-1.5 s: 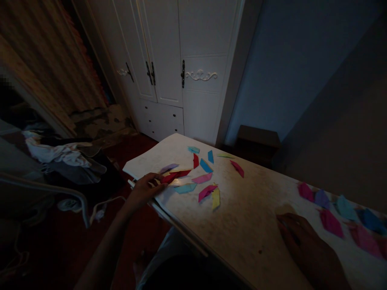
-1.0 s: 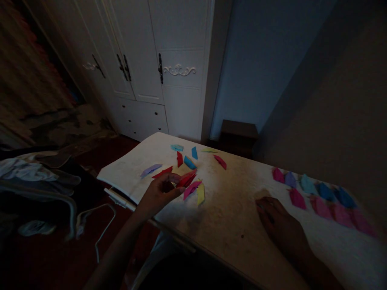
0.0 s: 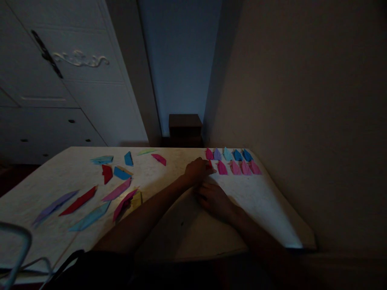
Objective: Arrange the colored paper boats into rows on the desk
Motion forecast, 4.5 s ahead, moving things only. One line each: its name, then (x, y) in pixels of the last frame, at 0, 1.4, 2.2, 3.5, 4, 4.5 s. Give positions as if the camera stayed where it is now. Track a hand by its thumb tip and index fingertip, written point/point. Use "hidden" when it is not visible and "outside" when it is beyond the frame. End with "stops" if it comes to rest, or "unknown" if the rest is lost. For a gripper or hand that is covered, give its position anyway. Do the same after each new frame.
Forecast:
light blue paper boat: (102, 160) (102, 160) (98, 163) (157, 156) (190, 165) (194, 163)
left hand: (215, 169)/(209, 168) (158, 230)/(162, 231) (166, 233)/(166, 222) (162, 232)/(163, 231) (155, 231)/(163, 227) (154, 229)/(162, 223)
right hand: (197, 196)/(196, 197) (189, 196)/(187, 197) (102, 162)/(102, 158) (155, 162)/(157, 154) (187, 171)/(189, 164) (186, 178)/(191, 170)

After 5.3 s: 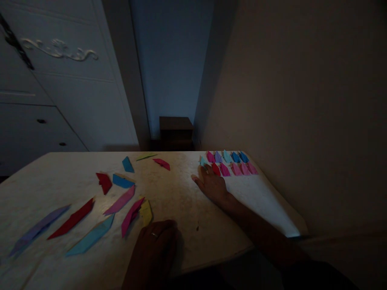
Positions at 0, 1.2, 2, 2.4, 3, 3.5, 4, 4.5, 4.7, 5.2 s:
magenta paper boat: (131, 216) (131, 216) (131, 216) (131, 216) (133, 216) (133, 209) (146, 193) (230, 187) (248, 186) (258, 181)
left hand: (172, 238)/(178, 230) (172, 239)/(177, 223) (175, 238)/(177, 220) (175, 238)/(176, 233) (144, 240)/(145, 221) (124, 227)/(124, 228) (130, 206)/(136, 205) (219, 185)/(222, 188) (236, 182)/(240, 187) (247, 178)/(249, 183)
right hand: (194, 177)/(199, 168) (187, 197)/(183, 196) (184, 198)/(184, 198) (182, 203)/(183, 204) (183, 203)/(184, 203) (180, 219)/(181, 218) (197, 229)/(189, 228) (232, 223)/(226, 222) (233, 221)/(230, 224) (229, 218)/(231, 223)

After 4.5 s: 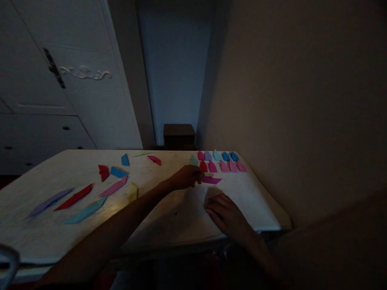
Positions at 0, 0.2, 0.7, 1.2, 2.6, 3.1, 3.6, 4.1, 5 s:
magenta paper boat: (211, 180) (230, 180) (243, 178) (248, 177) stops
deep pink paper boat: (155, 160) (155, 160) (155, 160) (155, 160) (155, 160) (154, 161) (156, 162) (162, 166) (220, 183)
left hand: (200, 177)/(204, 181) (220, 177)/(224, 181) (234, 175)/(236, 180) (240, 176)/(240, 175) (158, 229)/(165, 220) (158, 228)/(165, 218) (159, 229)/(166, 219) (158, 229)/(165, 217) (189, 203)/(191, 202)
right hand: (207, 210)/(203, 210) (209, 209)/(208, 213) (209, 208)/(210, 213) (209, 208)/(209, 212) (199, 198)/(199, 201) (157, 172)/(156, 161) (156, 163)/(156, 163) (167, 167)/(163, 166) (230, 181)/(226, 175)

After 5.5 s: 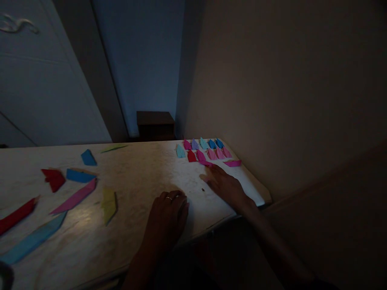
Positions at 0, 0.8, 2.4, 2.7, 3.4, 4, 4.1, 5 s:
deep pink paper boat: (206, 164) (203, 172) (209, 168) (213, 165) stops
right hand: (207, 178)/(207, 167) (214, 174)/(206, 165) (204, 182)/(205, 171) (207, 177)/(209, 167) (223, 171)/(227, 163) (226, 169)/(227, 162) (226, 169)/(227, 162) (184, 187)/(191, 196)

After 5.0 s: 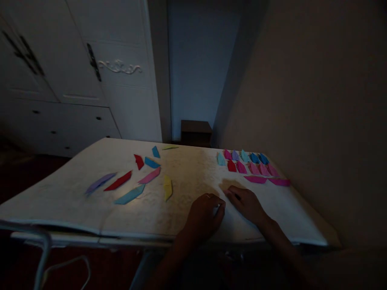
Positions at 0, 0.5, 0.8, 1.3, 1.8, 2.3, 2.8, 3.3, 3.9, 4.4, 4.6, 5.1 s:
light pink paper boat: (151, 176) (151, 176) (153, 176) (159, 175) (233, 177) (237, 178) (236, 177) (233, 178) stops
blue paper boat: (152, 163) (152, 163) (152, 163) (152, 163) (152, 163) (152, 163) (152, 163) (152, 163) (152, 163) (149, 162) (155, 162) (202, 174)
left hand: (223, 206)/(225, 208) (148, 184)/(150, 181) unknown
right hand: (225, 191)/(229, 201) (223, 198)/(228, 209) (223, 201)/(231, 213) (223, 199)/(232, 212) (224, 197)/(228, 209) (224, 198)/(228, 208) (225, 197)/(231, 209) (226, 196)/(238, 207) (166, 172)/(167, 169) (151, 167)/(155, 164) (157, 166)/(157, 161) (207, 180)/(202, 171)

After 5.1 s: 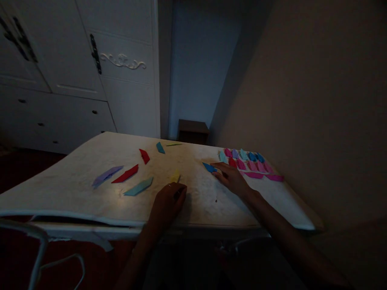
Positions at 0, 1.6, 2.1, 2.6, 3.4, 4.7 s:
blue paper boat: (210, 168) (274, 182) (279, 183) stops
blue paper boat: (160, 148) (160, 148) (160, 148) (160, 148) (160, 149) (264, 182)
left hand: (184, 190)/(187, 191) (182, 190)/(180, 190) (185, 191)/(183, 191) (185, 191)/(186, 191) (158, 152)/(165, 147) (258, 186)/(258, 181)
right hand: (214, 173)/(208, 166) (285, 189)/(275, 182) (267, 189)/(258, 183) (233, 188)/(224, 185) (232, 191)/(225, 189) (224, 203)/(221, 201)

